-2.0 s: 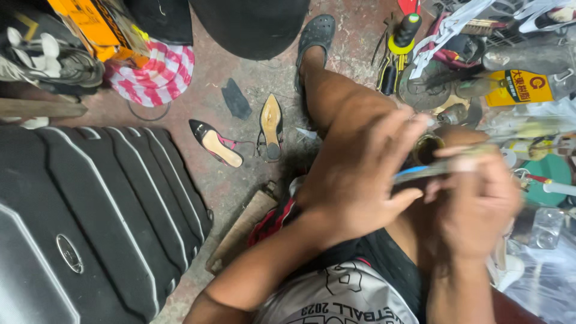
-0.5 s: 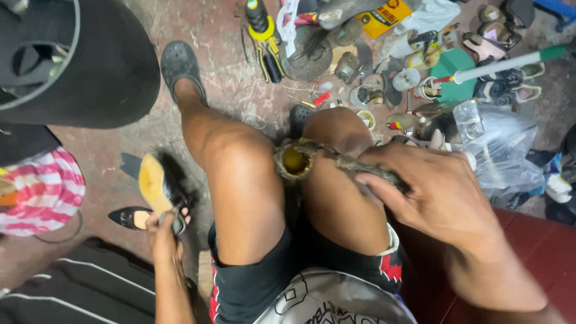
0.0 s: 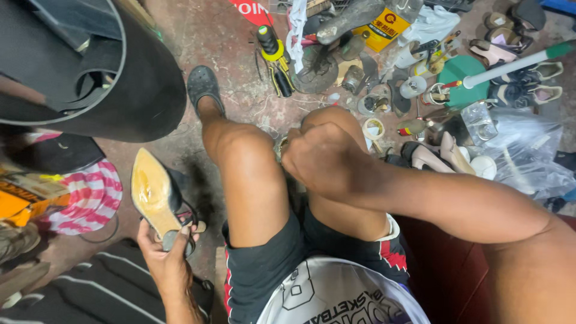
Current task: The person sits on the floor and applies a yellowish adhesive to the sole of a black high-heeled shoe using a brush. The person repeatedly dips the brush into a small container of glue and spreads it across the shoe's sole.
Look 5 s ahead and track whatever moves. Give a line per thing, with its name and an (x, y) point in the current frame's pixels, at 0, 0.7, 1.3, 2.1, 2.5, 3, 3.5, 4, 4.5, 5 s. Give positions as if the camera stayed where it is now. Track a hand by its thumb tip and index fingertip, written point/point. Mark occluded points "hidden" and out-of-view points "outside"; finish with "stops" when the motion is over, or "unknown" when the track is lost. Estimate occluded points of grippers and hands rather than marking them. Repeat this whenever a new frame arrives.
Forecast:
black pointed heeled shoe with tan sole: (158, 200) (170, 195) (200, 197) (216, 220) (216, 218) (215, 219) (212, 219) (205, 216) (207, 215) (214, 220)
glue-crusted brush: (336, 153) (330, 157) (379, 158) (255, 207) (250, 206) (243, 208) (244, 213) (250, 212) (250, 217) (255, 217)
left hand: (185, 228)/(154, 214) (152, 254)/(153, 208) (160, 257)/(158, 206) (173, 270)/(180, 217) (172, 268)/(182, 217) (163, 267)/(179, 219) (152, 261)/(177, 214) (139, 261)/(169, 214) (146, 257)/(173, 213) (152, 255)/(183, 212)
right hand: (299, 171)/(297, 162) (359, 145)/(350, 147) (406, 172)/(394, 150) (290, 207)/(266, 195) (286, 209)/(261, 199) (277, 213)/(253, 199) (278, 215)/(253, 205) (284, 214)/(257, 203) (285, 220)/(262, 209) (295, 215)/(266, 207)

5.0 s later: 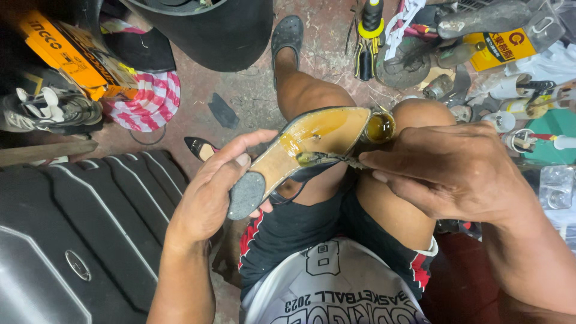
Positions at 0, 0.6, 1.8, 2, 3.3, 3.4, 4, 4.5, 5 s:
black pointed heeled shoe with tan sole: (298, 153) (298, 152) (307, 141) (307, 139) (310, 141) (308, 142) (300, 144) (294, 147) (290, 146)
glue-crusted brush: (352, 162) (356, 160) (349, 161) (364, 140) (399, 115) (399, 125) (364, 146) (438, 121) (385, 145)
left hand: (243, 158)/(274, 134) (242, 160)/(274, 136) (255, 178)/(267, 135) (253, 177)/(265, 135) (267, 180)/(270, 144) (266, 182)/(269, 145) (267, 185)/(262, 150) (260, 190)/(257, 151) (256, 187)/(253, 148)
right hand: (391, 176)/(372, 155) (395, 177)/(375, 155) (374, 181)/(372, 164) (387, 165)/(389, 154) (406, 143)/(413, 123) (404, 150)/(415, 130) (377, 170)/(384, 150) (435, 139)/(451, 119) (398, 172)/(403, 151)

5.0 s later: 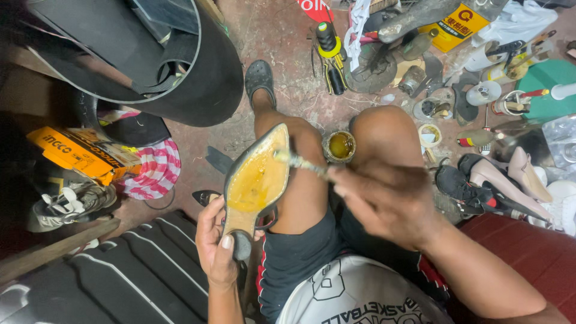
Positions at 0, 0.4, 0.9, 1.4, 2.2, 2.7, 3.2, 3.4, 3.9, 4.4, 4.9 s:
black pointed heeled shoe with tan sole: (255, 187) (234, 187) (255, 191) (258, 192) (261, 191) (268, 191) (265, 187) (265, 186) (263, 180) (253, 180) (252, 185)
glue-crusted brush: (320, 171) (392, 157) (431, 150) (467, 143) (357, 148) (341, 161) (320, 180) (323, 166) (286, 205) (327, 139) (326, 151)
left hand: (229, 235)/(223, 197) (214, 239)/(205, 193) (222, 242)/(224, 196) (226, 238)/(227, 194) (228, 238)/(229, 195) (239, 238)/(234, 195) (238, 235)/(233, 193) (239, 234)/(233, 192) (232, 232)/(228, 189) (222, 231)/(222, 187) (223, 233)/(223, 191)
right hand: (342, 191)/(335, 174) (407, 174)/(404, 155) (351, 156)/(361, 150) (487, 149)/(467, 136) (379, 164)/(376, 146) (360, 180)/(359, 164) (346, 194)/(346, 180) (347, 183)/(349, 172) (318, 209)/(308, 196) (350, 161)/(348, 142) (353, 173)/(346, 154)

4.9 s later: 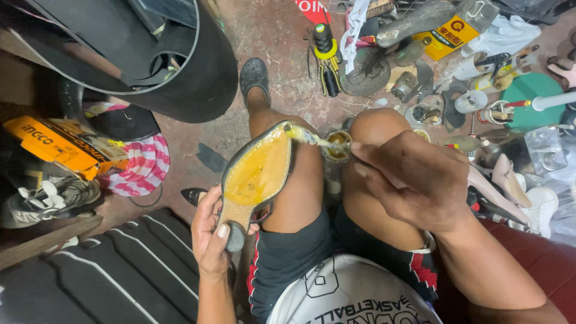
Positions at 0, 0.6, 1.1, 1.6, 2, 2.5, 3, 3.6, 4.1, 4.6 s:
black pointed heeled shoe with tan sole: (254, 180) (254, 183) (247, 182) (248, 187) (255, 176) (250, 173) (248, 175) (246, 174) (256, 162) (250, 159)
glue-crusted brush: (335, 146) (331, 152) (325, 168) (338, 143) (302, 197) (308, 188) (315, 177) (314, 166) (303, 181) (411, 131)
left hand: (224, 227)/(224, 185) (223, 229)/(224, 186) (218, 230)/(220, 186) (215, 232)/(220, 190) (221, 225)/(225, 183) (218, 222)/(227, 178) (214, 223)/(223, 179) (212, 224)/(224, 179) (226, 218)/(228, 172) (209, 209)/(228, 167)
right hand: (360, 168)/(355, 150) (358, 174)/(355, 155) (351, 182)/(345, 160) (359, 165)/(355, 145) (333, 207)/(321, 191) (344, 202)/(328, 181) (346, 196)/(333, 176) (339, 186)/(330, 165) (330, 199)/(318, 183) (426, 159)/(423, 136)

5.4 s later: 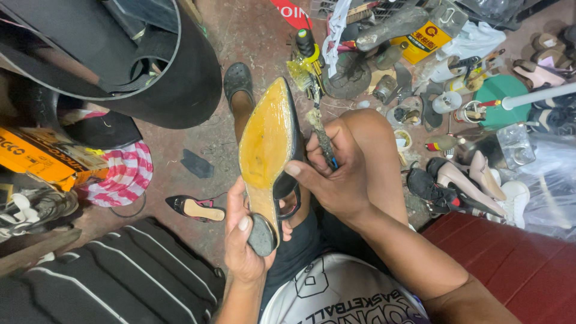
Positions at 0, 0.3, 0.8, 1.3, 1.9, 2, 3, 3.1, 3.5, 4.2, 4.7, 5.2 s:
black pointed heeled shoe with tan sole: (268, 157) (280, 161) (286, 173) (217, 187) (233, 187) (234, 186) (243, 176) (244, 176) (246, 175) (244, 174) (240, 178) (232, 172)
glue-crusted brush: (315, 117) (329, 104) (351, 65) (351, 147) (340, 150) (361, 155) (271, 188) (291, 161) (287, 167) (279, 175) (288, 178) (284, 180)
left hand: (245, 220)/(252, 172) (260, 221)/(266, 173) (260, 227)/(268, 183) (195, 246)/(196, 199) (201, 247)/(204, 198) (201, 245)/(203, 197) (215, 233)/(213, 185) (214, 234)/(212, 185) (222, 226)/(218, 182) (224, 224)/(216, 180) (221, 225)/(213, 182) (213, 223)/(206, 181)
right hand: (290, 164)/(315, 151) (304, 144)/(324, 140) (316, 109)/(340, 102) (358, 160)/(373, 152) (352, 152)/(354, 144) (376, 154)/(370, 147) (305, 205)/(289, 185) (314, 187)/(304, 166) (308, 192)/(298, 169) (307, 195)/(295, 173) (311, 195)/(300, 175) (310, 196)/(295, 178)

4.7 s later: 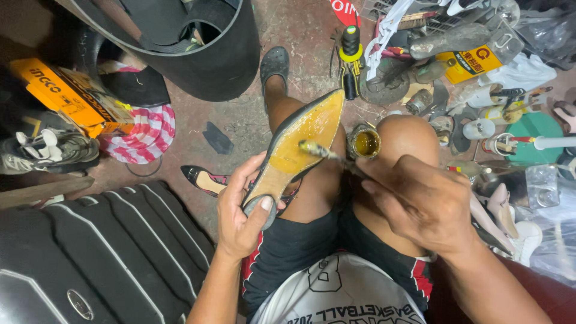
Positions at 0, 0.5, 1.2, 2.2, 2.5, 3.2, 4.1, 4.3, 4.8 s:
black pointed heeled shoe with tan sole: (293, 155) (284, 148) (279, 155) (271, 156) (268, 155) (267, 157) (272, 157) (270, 153) (278, 149)
glue-crusted brush: (347, 165) (343, 166) (356, 132) (336, 156) (361, 158) (348, 132) (311, 172) (338, 156) (298, 188)
left hand: (268, 197)/(264, 154) (259, 194)/(254, 152) (247, 205)/(249, 161) (243, 203)/(241, 161) (241, 202)/(238, 161) (240, 206)/(234, 165) (245, 206)/(238, 164) (243, 205)/(237, 162) (250, 202)/(243, 161)
right hand: (366, 186)/(363, 164) (365, 187)/(357, 165) (383, 158)/(374, 133) (357, 182)/(350, 157) (379, 175)/(368, 154) (368, 157)/(369, 132) (343, 193)/(337, 168) (359, 184)/(353, 158) (332, 202)/(323, 180)

